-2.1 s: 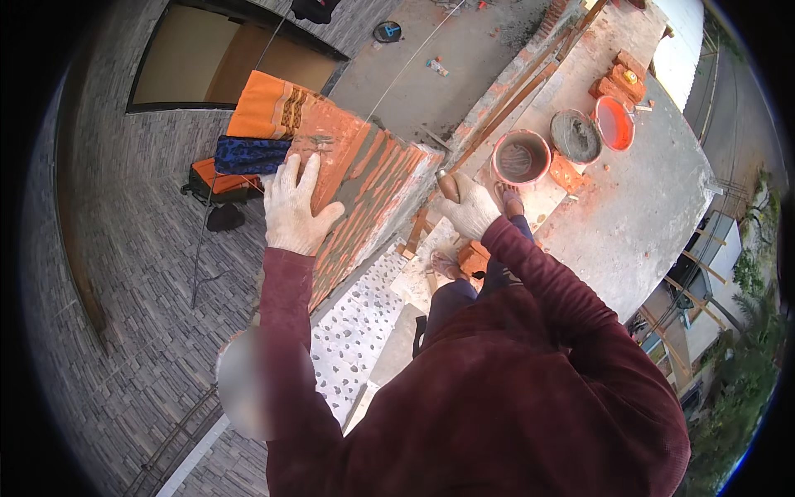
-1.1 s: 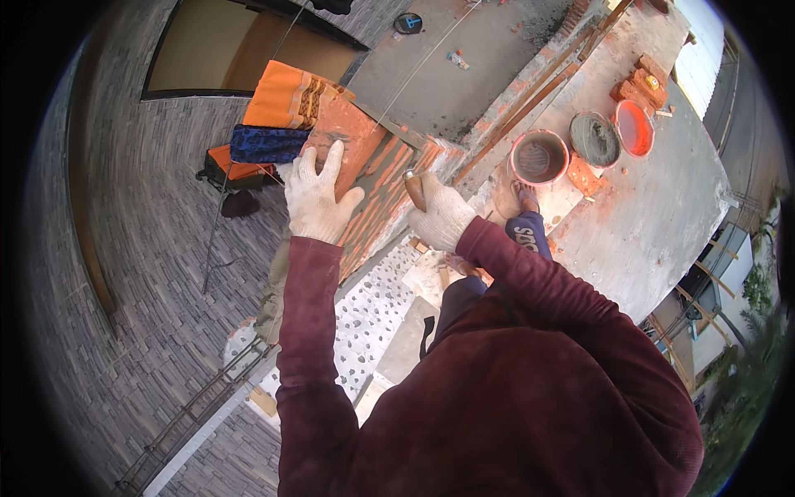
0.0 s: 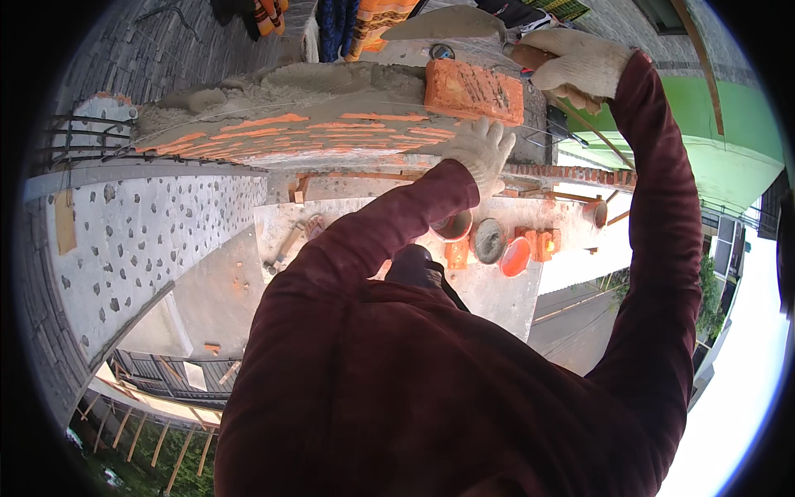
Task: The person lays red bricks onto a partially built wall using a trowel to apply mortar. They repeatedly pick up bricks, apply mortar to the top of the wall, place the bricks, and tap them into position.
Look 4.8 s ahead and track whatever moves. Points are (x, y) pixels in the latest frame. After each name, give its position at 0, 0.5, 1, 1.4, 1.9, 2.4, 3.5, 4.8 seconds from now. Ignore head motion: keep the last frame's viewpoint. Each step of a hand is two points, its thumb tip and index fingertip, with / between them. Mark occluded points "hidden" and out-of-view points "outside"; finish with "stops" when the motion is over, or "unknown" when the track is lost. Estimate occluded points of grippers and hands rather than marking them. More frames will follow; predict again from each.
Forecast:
steel trowel with wooden handle: (472, 25) (498, 154) (533, 146) (537, 149) (502, 141) (528, 202) (461, 291) (418, 242)
red clay brick: (349, 252) (349, 252) (349, 252) (349, 252) (349, 252) (349, 252) (349, 252) (369, 236)
left hand: (498, 186)/(503, 140) (455, 75)/(451, 42) (451, 83)/(438, 53) (454, 83)/(439, 56) (439, 77)/(447, 44) (430, 222)/(431, 190) (339, 276)/(335, 254) (374, 223)/(382, 228)
right hand: (538, 76)/(533, 71) (503, 181)/(512, 172) (545, 179)/(550, 168) (555, 184)/(560, 168) (522, 176)/(527, 160) (547, 238)/(553, 225) (453, 278)/(449, 278) (394, 261)/(391, 260)

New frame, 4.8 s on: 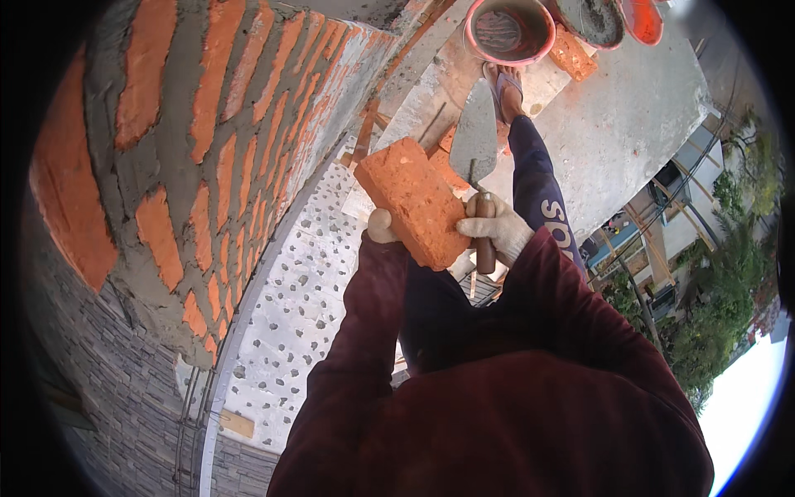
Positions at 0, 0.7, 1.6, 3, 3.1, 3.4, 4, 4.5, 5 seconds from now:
steel trowel with wooden handle: (475, 149) outside (631, 400) (535, 264) (509, 280) (111, 467) (86, 333) (100, 339) (103, 354)
red clay brick: (414, 203) (338, 340) (103, 315) (142, 225) (142, 225) (144, 206) (143, 220) stops
left hand: (382, 215)/(419, 172) (350, 417)/(227, 287) (145, 373)/(58, 359) (174, 278)/(90, 227) (171, 274)/(87, 227) (154, 278)/(104, 243) (153, 272)/(106, 244) (153, 276)/(117, 253) (151, 272)/(116, 254)
right hand: (460, 223)/(462, 212) (423, 445)/(449, 433) (504, 391)/(525, 338) (519, 333)/(534, 305) (503, 346)/(520, 312) (309, 487)/(258, 491) (156, 355)/(124, 330) (165, 360)/(128, 338) (180, 373)/(137, 359)

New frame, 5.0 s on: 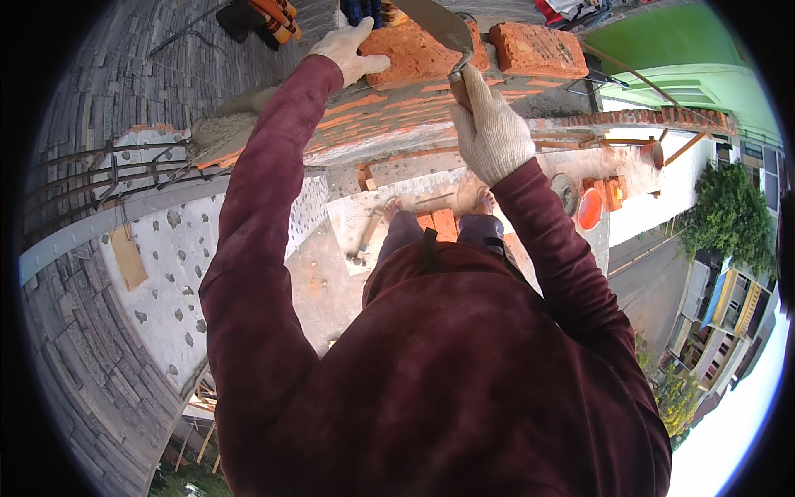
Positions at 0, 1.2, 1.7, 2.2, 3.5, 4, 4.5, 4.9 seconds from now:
steel trowel with wooden handle: (445, 27) (474, 100) (510, 7) (405, 7) (524, 196) (450, 153) (444, 142) (440, 144)
red clay brick: (420, 53) (411, 53) (400, 61) (420, 51) (418, 55) stops
left hand: (382, 60)/(363, 19) (382, 65)/(381, 42) (434, 100)/(427, 55) (466, 85)/(449, 42) (415, 136)/(411, 120) (393, 47)/(390, 27) (402, 43)/(399, 33) (402, 42)/(399, 31)
right hand: (457, 107)/(465, 71) (483, 122)/(488, 116) (559, 47)/(556, 34) outside (530, 235)/(533, 229) (477, 203)/(479, 202) (463, 198)/(454, 199) (458, 196)/(446, 198)

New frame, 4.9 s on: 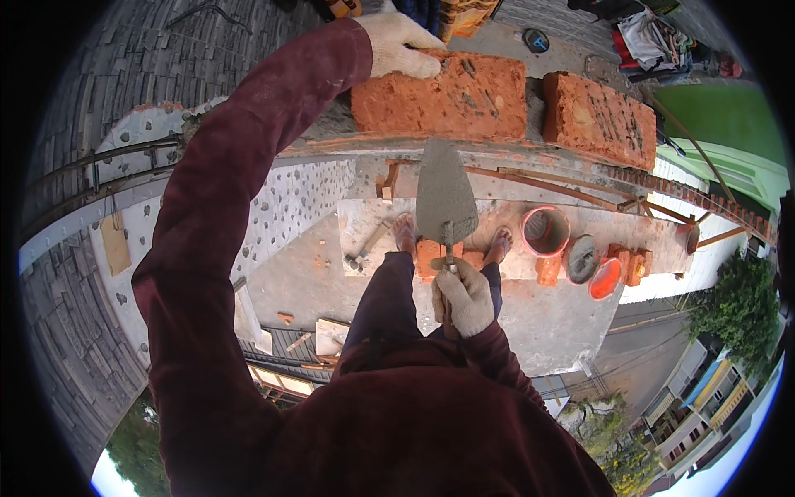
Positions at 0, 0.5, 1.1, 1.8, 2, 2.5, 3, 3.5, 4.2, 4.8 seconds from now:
steel trowel with wooden handle: (446, 204) (458, 203) (457, 197) (461, 196) (461, 200) (466, 201) (531, 226) (478, 59) (501, 69) (466, 75)
left hand: (428, 67)/(433, 48) (427, 66)/(432, 50) (434, 57)/(444, 46) (420, 57)/(432, 43) (424, 60)/(438, 50) (431, 62)/(438, 52) (390, 80)/(401, 42) (391, 128)/(413, 84) (398, 119)/(410, 83) (361, 151)/(369, 99)
right hand: (445, 274)/(433, 269) (458, 275)/(448, 267) (459, 273)/(448, 266) (466, 274)/(458, 271) (464, 277)/(454, 272) (469, 275)/(461, 266) (515, 318)/(528, 286) (522, 163)/(534, 128) (532, 173)/(548, 156) (511, 177)/(521, 141)

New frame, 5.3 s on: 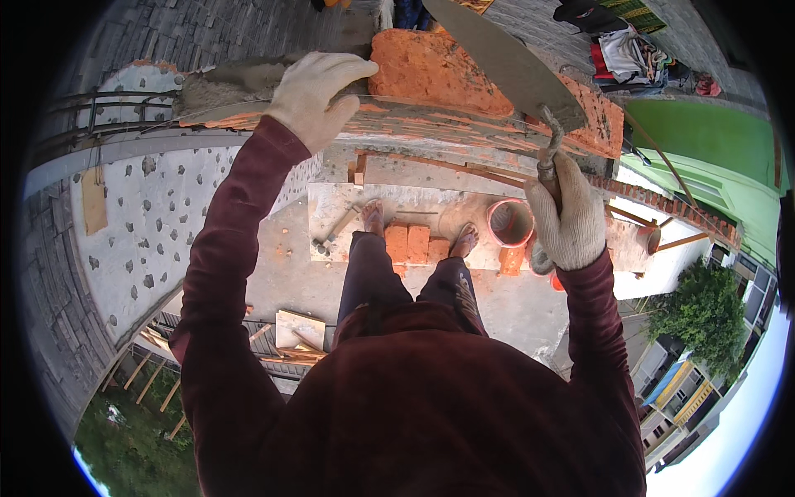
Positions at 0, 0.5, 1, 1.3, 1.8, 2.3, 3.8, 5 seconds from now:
steel trowel with wooden handle: (522, 77) (471, 142) (500, 153) (529, 243) (506, 290) (520, 281) (490, 253) (501, 259)
red clay brick: (396, 242) (396, 242) (396, 242) (396, 242) (396, 242) (396, 242) (378, 247) (453, 264)
left hand: (355, 96)/(373, 61) (394, 64)/(405, 50) (396, 62)/(400, 46) (399, 71)/(399, 49) (430, 277)/(429, 263) (406, 245)/(397, 240) (385, 249)/(363, 240) (461, 254)/(449, 253)
right hand: (526, 187)/(539, 162) (484, 172)/(493, 162) (510, 209)/(518, 200) (523, 283)/(527, 280) (490, 305)/(487, 307) (496, 276)/(493, 280) (479, 267)/(478, 273) (483, 282)/(475, 284)

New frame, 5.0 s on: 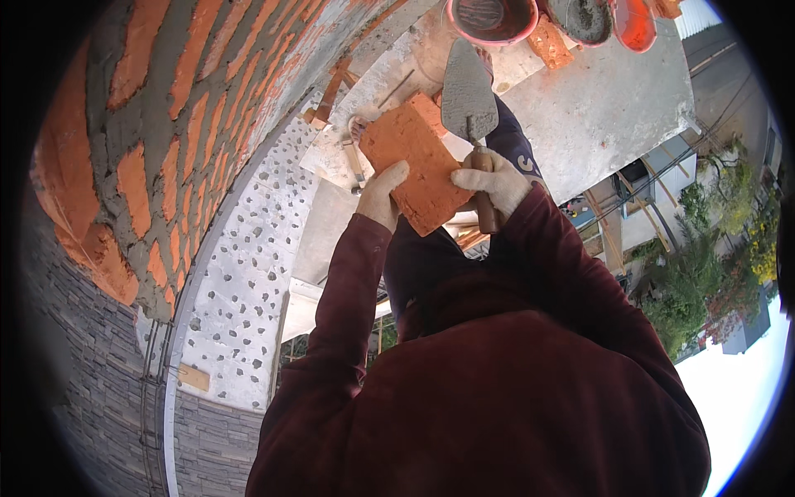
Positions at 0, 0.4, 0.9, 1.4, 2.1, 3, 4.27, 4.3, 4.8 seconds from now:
steel trowel with wooden handle: (470, 106) (519, 82) (366, 21) hidden (115, 480) (534, 40) (577, 37) (577, 38) (592, 38)
red clay brick: (416, 165) (437, 211) (222, 191) (227, 267) (165, 334) (312, 290) (325, 267) (324, 270) (317, 261)
left hand: (398, 161)/(407, 150) (363, 372)/(449, 203) (167, 370)/(157, 230) (158, 352)/(162, 327) (229, 409)/(143, 349) (324, 306)/(295, 275) (337, 286)/(295, 254) (336, 287)/(295, 255) (328, 276)/(289, 244)
right hand: (457, 172)/(459, 172) (524, 303)/(451, 177) (390, 222)/(367, 149) (204, 444)/(135, 339) (179, 423)/(184, 422) (548, 80)/(548, 72) (577, 53)/(579, 58) (577, 54)/(578, 58) (582, 70)/(580, 65)

